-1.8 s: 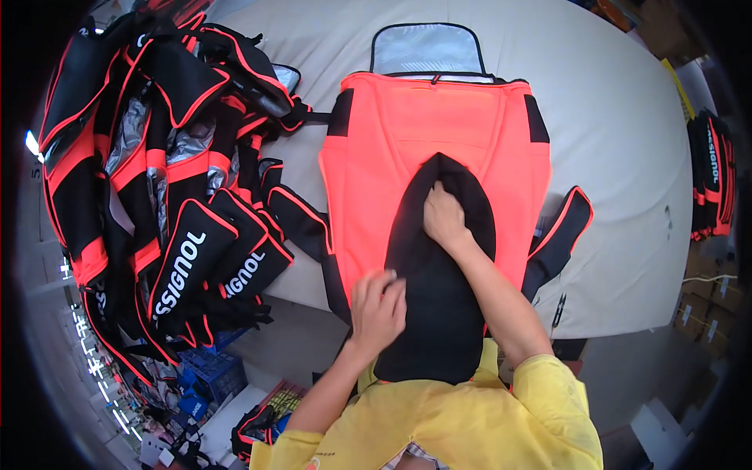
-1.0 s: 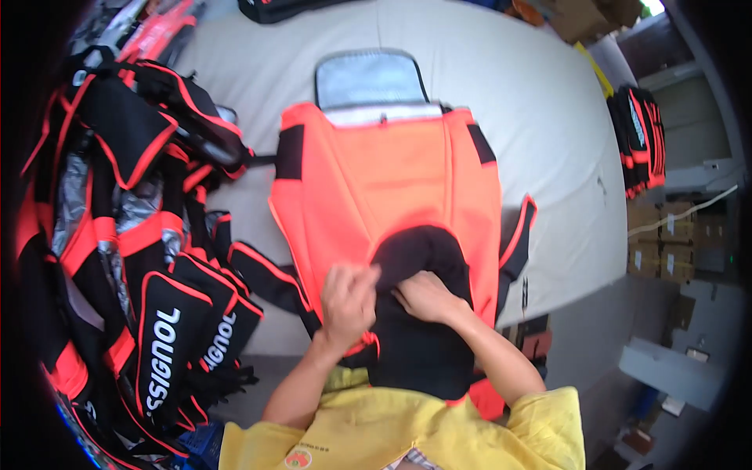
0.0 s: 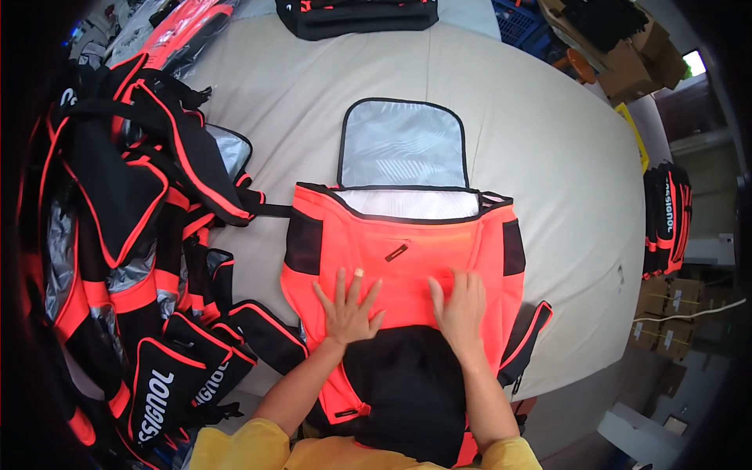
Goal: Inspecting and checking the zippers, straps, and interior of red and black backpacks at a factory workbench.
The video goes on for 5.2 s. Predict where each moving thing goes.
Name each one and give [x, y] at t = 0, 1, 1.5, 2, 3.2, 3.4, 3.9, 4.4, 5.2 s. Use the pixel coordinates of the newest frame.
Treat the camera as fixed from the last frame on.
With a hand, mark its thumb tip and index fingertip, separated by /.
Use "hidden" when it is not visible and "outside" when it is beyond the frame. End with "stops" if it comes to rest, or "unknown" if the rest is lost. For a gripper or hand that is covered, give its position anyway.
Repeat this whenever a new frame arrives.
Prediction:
red and black Rossignol backpack: [405, 305] [397, 298] [396, 301] [402, 312] [409, 312] stops
left hand: [382, 311]/[378, 281] [393, 308]/[386, 276] [412, 238]/[398, 216] [387, 302]/[361, 308] [382, 323]/[381, 310] [381, 320]/[382, 305] [373, 314]/[380, 301] [369, 314]/[379, 299] [346, 339]/[361, 320]
right hand: [428, 285]/[452, 268] [430, 224]/[437, 211] [424, 294]/[440, 287] [463, 288]/[481, 269] [462, 329]/[465, 310] [501, 322]/[503, 309] unknown

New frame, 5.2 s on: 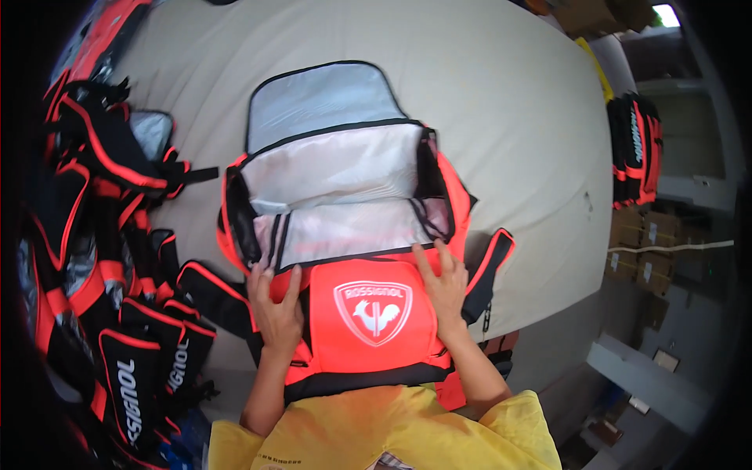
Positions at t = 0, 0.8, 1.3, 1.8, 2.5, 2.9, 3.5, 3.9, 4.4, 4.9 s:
red and black Rossignol backpack: [350, 258] [347, 258] [346, 239] [354, 253] [335, 242] [343, 238] [344, 246] [343, 251] [340, 254] [337, 273]
left hand: [288, 292]/[297, 269] [291, 283]/[295, 258] [321, 207]/[314, 178] [303, 213]/[296, 186] [371, 300]/[366, 271] [378, 340]/[368, 311] [371, 353]/[365, 328] [368, 356]/[362, 332] [249, 139]/[207, 137] [296, 224]/[297, 194]
right hand: [429, 273]/[417, 247] [433, 263]/[429, 237] [394, 224]/[403, 201] [470, 330]/[485, 318] [420, 301]/[439, 284] [432, 289]/[446, 272] [437, 294]/[450, 277] [434, 302]/[454, 287] [425, 133]/[456, 132] [342, 215]/[345, 196]

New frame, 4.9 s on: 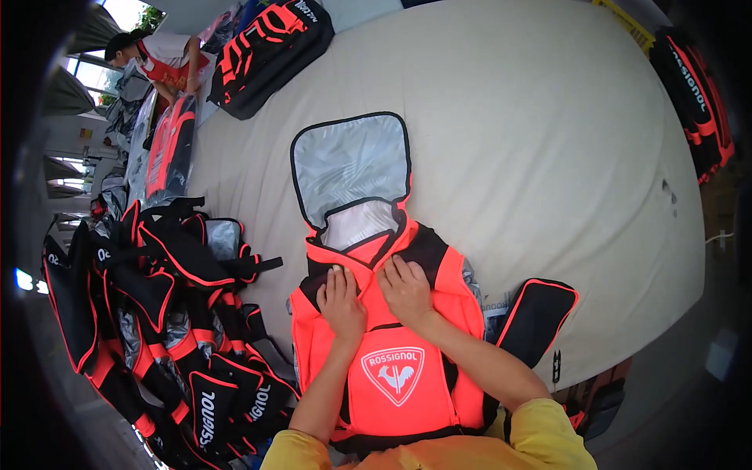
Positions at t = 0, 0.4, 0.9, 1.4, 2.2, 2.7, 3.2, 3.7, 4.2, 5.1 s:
red and black Rossignol backpack: [388, 335] [357, 342] [368, 362] [284, 436] [324, 413] [319, 391] [301, 362] [313, 344] [324, 347] [362, 370]
left hand: [352, 295]/[346, 270] [362, 290]/[352, 267] [369, 274]/[357, 253] [342, 407]/[316, 399] [356, 394]/[338, 378] [360, 396]/[339, 381] [319, 384]/[304, 373] [320, 255]/[316, 258] [339, 257]/[341, 253] [321, 390]/[319, 372]
right hand: [384, 284]/[385, 266] [393, 286]/[390, 275] [403, 266]/[395, 257] [542, 382]/[549, 369] [529, 390]/[553, 375] [334, 271]/[345, 250] [343, 292]/[370, 295] [354, 327]/[373, 333] [354, 340]/[365, 339] [506, 392]/[512, 377]

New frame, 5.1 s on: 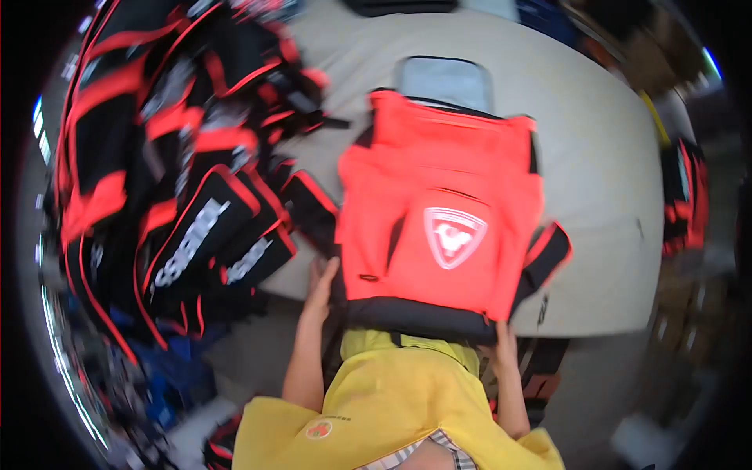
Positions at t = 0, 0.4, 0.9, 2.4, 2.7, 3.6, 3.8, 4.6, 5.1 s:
red and black Rossignol backpack: [437, 217] [455, 193] [655, 225] [632, 237] stops
red and black Rossignol backpack: [100, 141] [100, 141] [100, 141] [112, 125] [119, 134] [305, 159] [404, 209] [441, 228] [432, 213]
left hand: [334, 262]/[325, 251] [334, 223]/[343, 204] [620, 265]/[609, 260] [112, 153]/[136, 165] [173, 242]/[168, 225] [83, 273]/[77, 250] [253, 87]/[246, 49] [436, 330]/[436, 313] [357, 252]/[335, 222]
right hand: [503, 316]/[502, 312] [537, 284]/[547, 265] [688, 346]/[681, 329] [584, 283]/[587, 281] [481, 168]/[477, 154] [479, 283]/[471, 265] [430, 339]/[417, 341] [455, 334]/[471, 309] [373, 260]/[373, 227]

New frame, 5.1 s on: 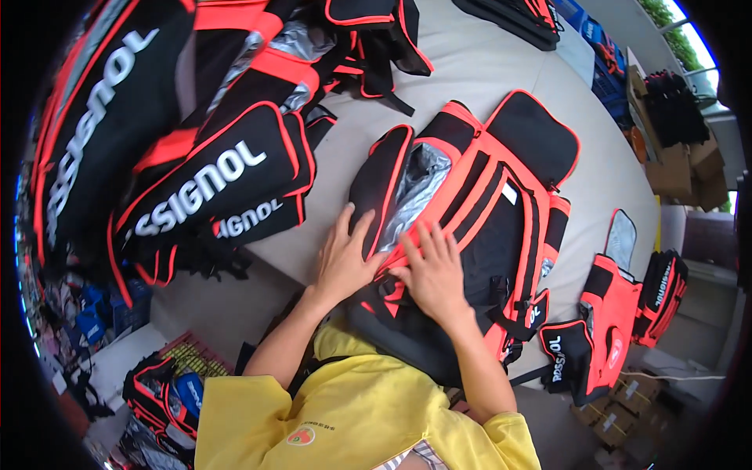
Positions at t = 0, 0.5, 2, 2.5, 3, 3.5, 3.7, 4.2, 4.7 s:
red and black Rossignol backpack: [464, 241] [462, 215] [457, 221] [453, 213] [466, 216] [464, 208] [462, 215] [471, 221] [470, 224]
left hand: [377, 252]/[368, 213] [380, 228]/[384, 204] [368, 204]/[368, 183] [380, 184]/[379, 177] [446, 171]/[435, 187] [413, 219]/[413, 194] [346, 237]/[340, 206] [317, 215]/[320, 193] [317, 215]/[322, 180]
right hand: [395, 269]/[408, 235] [397, 285]/[409, 262] [406, 224]/[415, 215] [422, 231]/[420, 208] [447, 214]/[459, 196] [450, 214]/[461, 194] [386, 246]/[391, 225] [383, 279]/[399, 280] [355, 262]/[357, 255]

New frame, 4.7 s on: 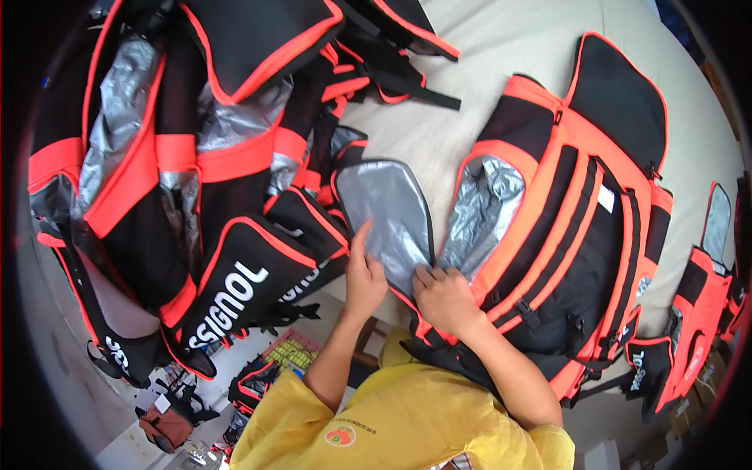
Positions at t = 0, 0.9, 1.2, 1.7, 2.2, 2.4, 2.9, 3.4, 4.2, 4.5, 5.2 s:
red and black Rossignol backpack: [552, 241] [552, 248] [555, 246] [556, 252] [561, 290] [557, 290] [564, 315] [558, 326] [544, 336] stops
small black thread snips: hidden hidden hidden hidden hidden [609, 378] [603, 352] [498, 366] [482, 385] [474, 379] [470, 377]
left hand: [370, 259]/[367, 220] [369, 200]/[384, 190] [363, 195]/[387, 186] [369, 203]/[396, 189] [435, 266]/[453, 225] [440, 284]/[455, 251] [449, 335]/[462, 323] [457, 345]/[469, 333] [453, 369]/[464, 372] [454, 369]/[464, 372] unknown
right hand: [422, 296]/[425, 286] [426, 247]/[434, 223] [443, 189]/[447, 186] [455, 190]/[457, 199] [636, 372]/[638, 366] [595, 381]/[596, 379] [597, 351]/[601, 353] [489, 369]/[483, 361] [476, 387]/[496, 369] [467, 383]/[486, 371] [465, 384]/[484, 369]

